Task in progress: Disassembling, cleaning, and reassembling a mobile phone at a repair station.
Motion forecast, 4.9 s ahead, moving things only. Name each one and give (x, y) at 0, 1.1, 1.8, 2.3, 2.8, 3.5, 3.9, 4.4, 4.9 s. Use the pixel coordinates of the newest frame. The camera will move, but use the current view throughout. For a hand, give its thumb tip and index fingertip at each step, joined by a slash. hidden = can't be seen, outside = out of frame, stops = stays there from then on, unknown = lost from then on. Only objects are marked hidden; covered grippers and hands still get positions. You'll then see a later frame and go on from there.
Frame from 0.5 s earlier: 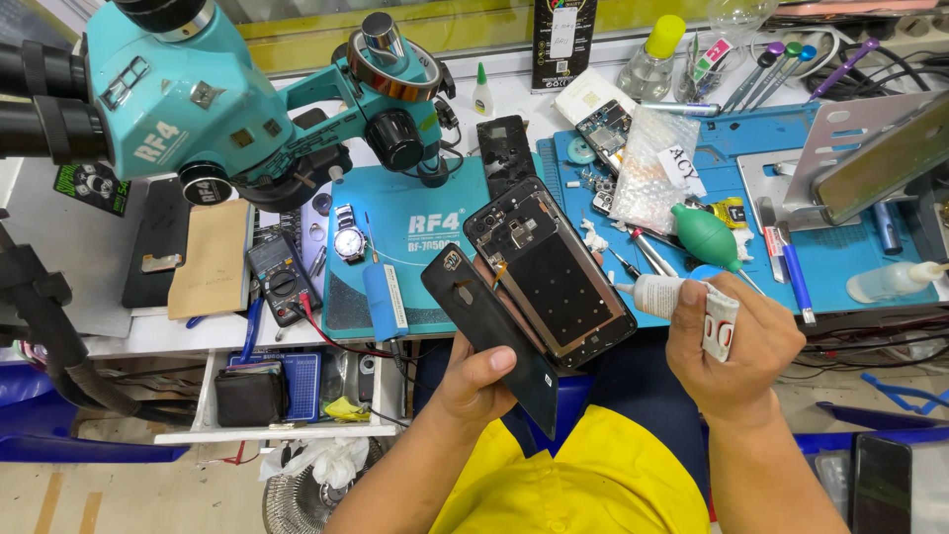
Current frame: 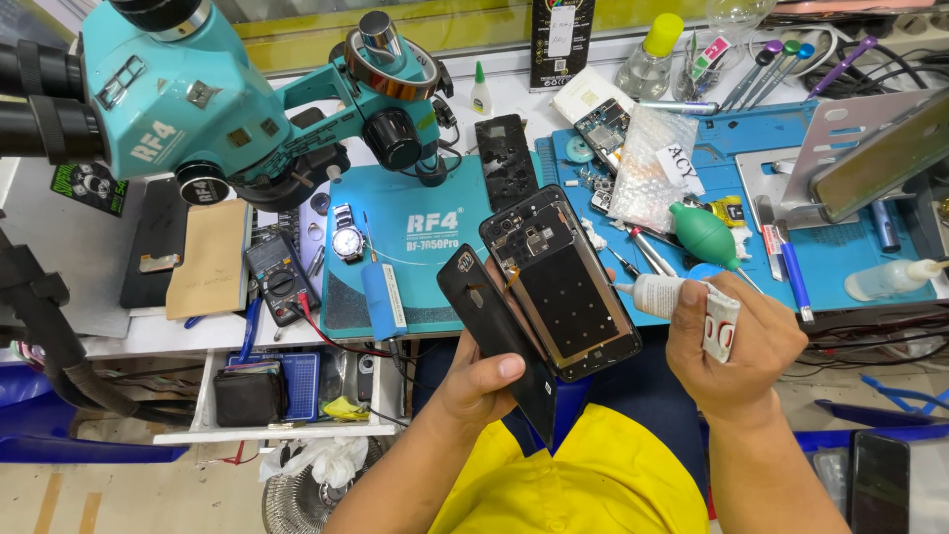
opened black phone body: (559, 283) (582, 313) (585, 318) (577, 310) (588, 328) (593, 338) (596, 342) (602, 345) (607, 349)
black phone back cover: (498, 340) (514, 358) (517, 362) (507, 355) (520, 369) (523, 377) (528, 381) (535, 385) (546, 387)
white glue tube: (685, 303) (698, 303) (704, 300) (700, 315) (711, 298) (717, 286) (719, 283) (706, 285) (680, 291)
left hand: (521, 358)/(533, 287) (542, 389)/(559, 285) (544, 396)/(555, 277) (535, 387)/(552, 282) (548, 413)/(566, 286) (554, 425)/(590, 286) (554, 430)/(579, 288) (563, 436)/(588, 289) (571, 432)/(591, 289)
right hand: (685, 289)/(699, 319) (702, 285)/(717, 318) (707, 284)/(726, 321) (701, 297)/(717, 328) (717, 281)/(733, 320) (721, 267)/(742, 312) (725, 263)/(749, 313) (713, 264)/(730, 310) (684, 273)/(701, 302)

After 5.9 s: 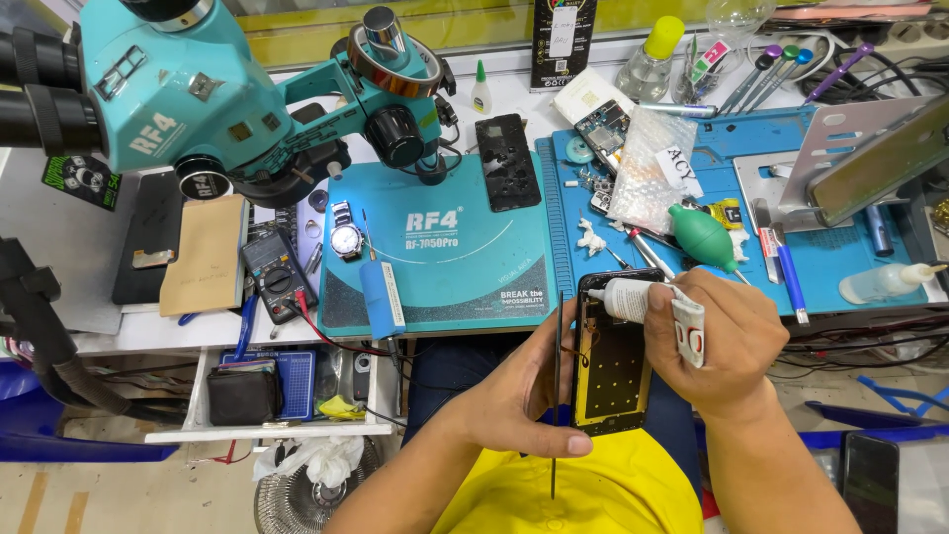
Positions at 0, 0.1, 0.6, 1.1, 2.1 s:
opened black phone body: (614, 353) (614, 355) (613, 353) (608, 350) (539, 249)
black phone back cover: (558, 390) (558, 390) (554, 390) (548, 388) (483, 302)
white glue tube: (654, 307) (657, 303) (677, 294) (695, 290) (649, 357)
left hand: (586, 435)/(608, 290) (585, 435)/(611, 292) (582, 435)/(605, 290) (576, 431)/(598, 289) (498, 301)/(504, 221)
right hand: (657, 291)/(676, 319) (661, 285)/(680, 316) (682, 276)/(699, 309) (700, 272)/(715, 307) (642, 345)/(652, 343)

